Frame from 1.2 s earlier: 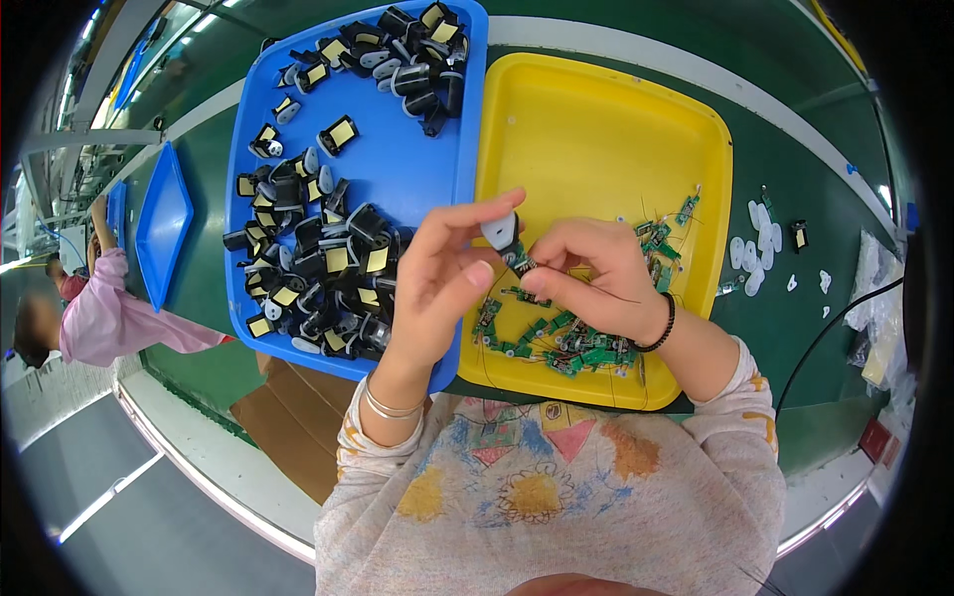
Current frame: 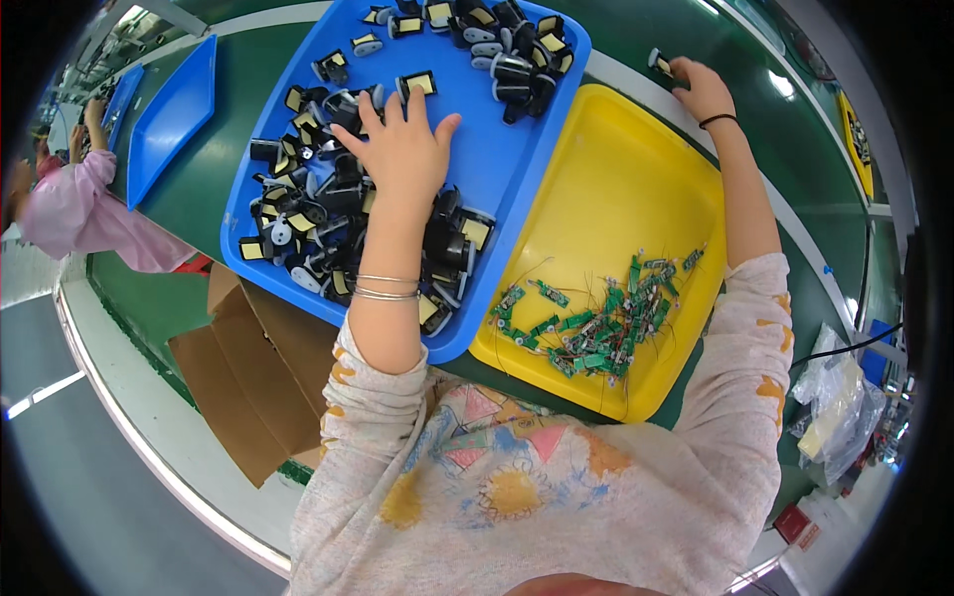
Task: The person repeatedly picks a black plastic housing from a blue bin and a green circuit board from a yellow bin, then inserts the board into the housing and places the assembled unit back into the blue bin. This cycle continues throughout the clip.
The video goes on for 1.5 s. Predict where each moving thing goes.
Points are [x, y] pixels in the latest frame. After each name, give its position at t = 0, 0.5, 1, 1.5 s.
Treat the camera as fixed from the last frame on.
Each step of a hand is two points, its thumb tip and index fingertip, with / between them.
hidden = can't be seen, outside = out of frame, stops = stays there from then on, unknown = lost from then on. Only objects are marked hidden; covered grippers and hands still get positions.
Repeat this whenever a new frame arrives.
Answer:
black plastic housing with grey end: [416, 85] [536, 140] [595, 201] [603, 207]
green circuit board with wires: [552, 294] [544, 287] [646, 246] [647, 265]
left hand: [451, 120]/[416, 91] [534, 174]/[517, 149] [578, 243]/[573, 207] [587, 252]/[582, 216]
right hand: [679, 85]/[675, 65] [550, 297]/[555, 276] [618, 251]/[637, 233] [612, 246]/[630, 243]

